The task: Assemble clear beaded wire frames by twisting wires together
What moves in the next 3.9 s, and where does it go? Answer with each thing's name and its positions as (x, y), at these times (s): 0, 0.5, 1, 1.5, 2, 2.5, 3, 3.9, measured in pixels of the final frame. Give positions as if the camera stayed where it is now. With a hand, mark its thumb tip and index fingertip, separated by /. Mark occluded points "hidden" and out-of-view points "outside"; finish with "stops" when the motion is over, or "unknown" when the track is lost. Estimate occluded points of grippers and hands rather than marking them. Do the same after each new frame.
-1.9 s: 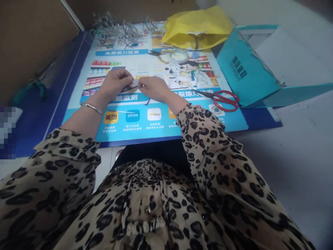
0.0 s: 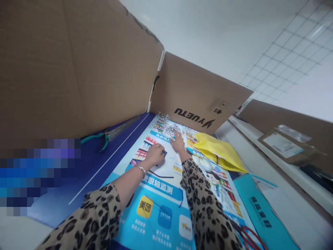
clear beaded wire frame: (171, 138) (167, 150) (176, 142) stops
right hand: (171, 139)/(175, 133) (168, 150)/(169, 147) (188, 150)/(190, 149) (178, 147)/(183, 139) (176, 149)/(180, 140) stops

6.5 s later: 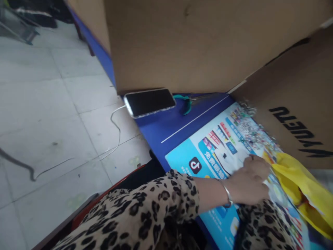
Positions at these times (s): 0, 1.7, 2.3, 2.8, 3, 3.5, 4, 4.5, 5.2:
left hand: (259, 194)/(260, 198) (204, 91)/(201, 93) (199, 96)/(196, 98) (201, 94)/(198, 96) (204, 94)/(200, 96) (205, 110)/(202, 110) (203, 108)/(201, 108) (207, 105)/(208, 104) (229, 98)/(227, 99)
right hand: (252, 156)/(250, 155) (228, 147)/(225, 143) stops

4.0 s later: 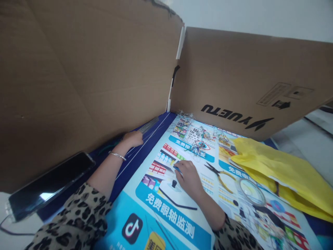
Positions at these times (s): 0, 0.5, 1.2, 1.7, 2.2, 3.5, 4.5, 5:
long thin silver wire: hidden (152, 123) hidden hidden (153, 127) (192, 162) (203, 173) (203, 172)
left hand: (140, 143)/(140, 143) (141, 139)/(142, 137) (149, 128)/(150, 128) (143, 127)/(143, 128) (151, 135)/(149, 136) (193, 160)/(190, 159) (203, 171)/(200, 178) (197, 176)/(199, 179)
right hand: (177, 170)/(174, 166) (177, 170)/(174, 166) (177, 170)/(174, 166) (177, 170)/(174, 166) (178, 170)/(174, 166) (201, 176)/(190, 171) (218, 160)/(211, 161) (211, 162)/(205, 164)

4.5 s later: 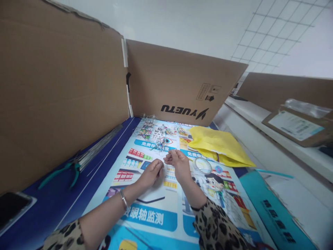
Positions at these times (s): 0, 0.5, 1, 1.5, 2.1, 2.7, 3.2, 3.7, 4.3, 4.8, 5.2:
long thin silver wire: (163, 164) (164, 164) (160, 163) (162, 164) (166, 163) (167, 162) (166, 163) (162, 165) (163, 163) (163, 164) (166, 158)
left hand: (163, 163)/(162, 170) (161, 169)/(163, 171) (161, 163)/(159, 172) (162, 165)/(160, 173) (164, 167)/(165, 172) (164, 167)/(166, 171) (163, 166)/(165, 171) (150, 142)/(148, 136) (163, 147)/(164, 141) (157, 139)/(158, 137) (162, 147)/(165, 147)
right hand: (172, 149)/(169, 152) (167, 152)/(165, 156) (167, 153)/(164, 155) (167, 154)/(164, 156) (170, 154)/(167, 156) (171, 155)/(169, 155) (170, 154)/(167, 154) (168, 154)/(164, 155) (167, 156)/(164, 157) (167, 156)/(164, 159) (171, 154)/(167, 155)

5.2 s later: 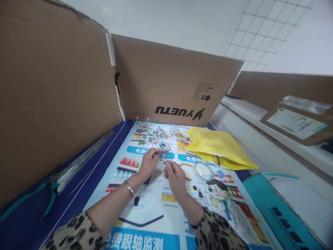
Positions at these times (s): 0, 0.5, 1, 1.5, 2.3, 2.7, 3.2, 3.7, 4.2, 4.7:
long thin silver wire: (162, 167) (169, 166) (169, 169) (166, 168) stops
left hand: (157, 154)/(161, 154) (165, 175)/(169, 170) (166, 176)/(169, 176) (165, 172)/(164, 175) (165, 174)/(164, 178) (165, 172)/(164, 176) (167, 172)/(164, 177) (166, 174)/(164, 178) (166, 174)/(164, 177) (165, 171)/(164, 175)

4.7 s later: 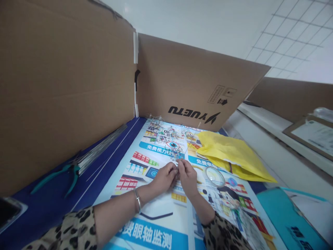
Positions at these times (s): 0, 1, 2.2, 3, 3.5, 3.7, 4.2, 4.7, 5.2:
long thin silver wire: (177, 165) (174, 163) (180, 166) (180, 170) (174, 172) (172, 169) (170, 166) (172, 168) (173, 168)
left hand: (177, 170)/(176, 174) (176, 168)/(175, 172) (179, 170)/(179, 172) (174, 175)/(175, 174) (170, 176)/(172, 176) (170, 172)/(170, 172) (169, 170)/(170, 170) (169, 172)/(171, 172) (170, 172)/(172, 173)
right hand: (180, 162)/(177, 161) (177, 164)/(176, 161) (183, 158)/(179, 159) (184, 160)/(180, 162) (177, 165)/(173, 163) (173, 167)/(172, 162) outside outside outside

